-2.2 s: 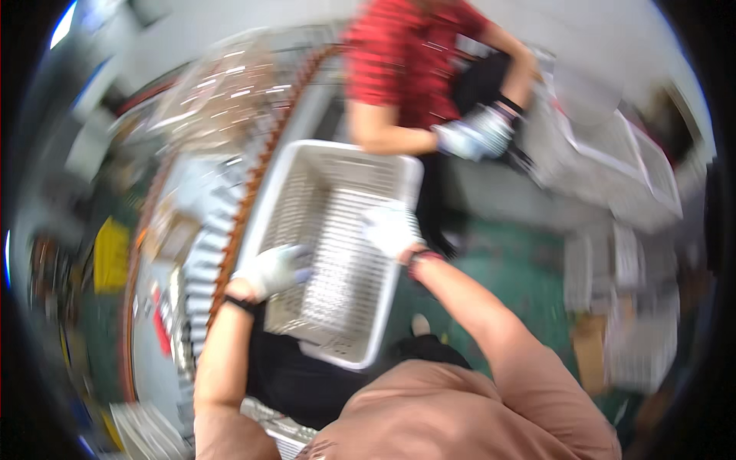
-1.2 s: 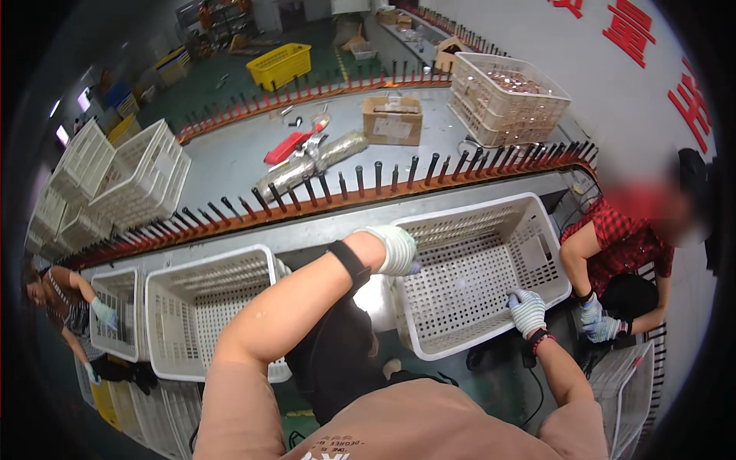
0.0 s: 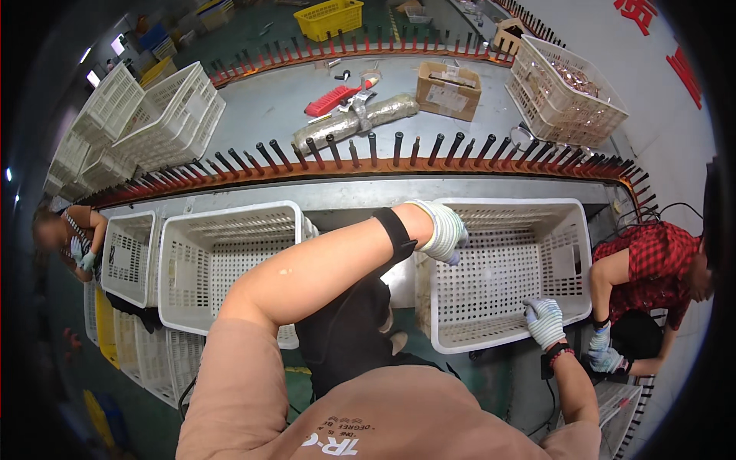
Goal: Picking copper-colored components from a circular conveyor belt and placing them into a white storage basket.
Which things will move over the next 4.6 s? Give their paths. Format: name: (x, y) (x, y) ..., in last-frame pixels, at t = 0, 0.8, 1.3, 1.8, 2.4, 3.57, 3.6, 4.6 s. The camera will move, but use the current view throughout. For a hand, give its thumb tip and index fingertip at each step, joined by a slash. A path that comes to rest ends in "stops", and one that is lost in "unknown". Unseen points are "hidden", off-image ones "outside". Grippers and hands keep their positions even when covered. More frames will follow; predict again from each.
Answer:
left hand: (450, 262)/(455, 242) (454, 268)/(455, 255) (461, 271)/(457, 259) stops
right hand: (530, 308)/(526, 305) (544, 303)/(541, 300) (547, 304)/(544, 300) stops

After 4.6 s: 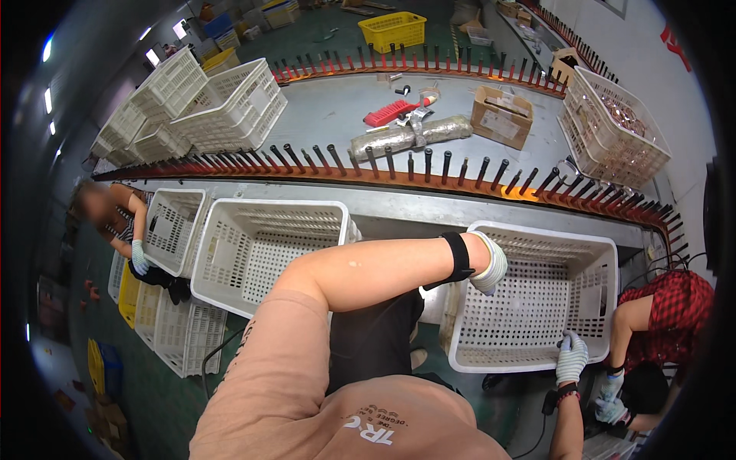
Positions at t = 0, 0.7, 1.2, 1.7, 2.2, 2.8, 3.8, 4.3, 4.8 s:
left hand: (487, 291)/(484, 280) (489, 293)/(484, 281) (489, 293)/(485, 281) (493, 282)/(488, 271) (494, 273)/(491, 260) (495, 270)/(493, 255) (501, 268)/(498, 259) (508, 271)/(503, 259) (514, 272)/(508, 259)

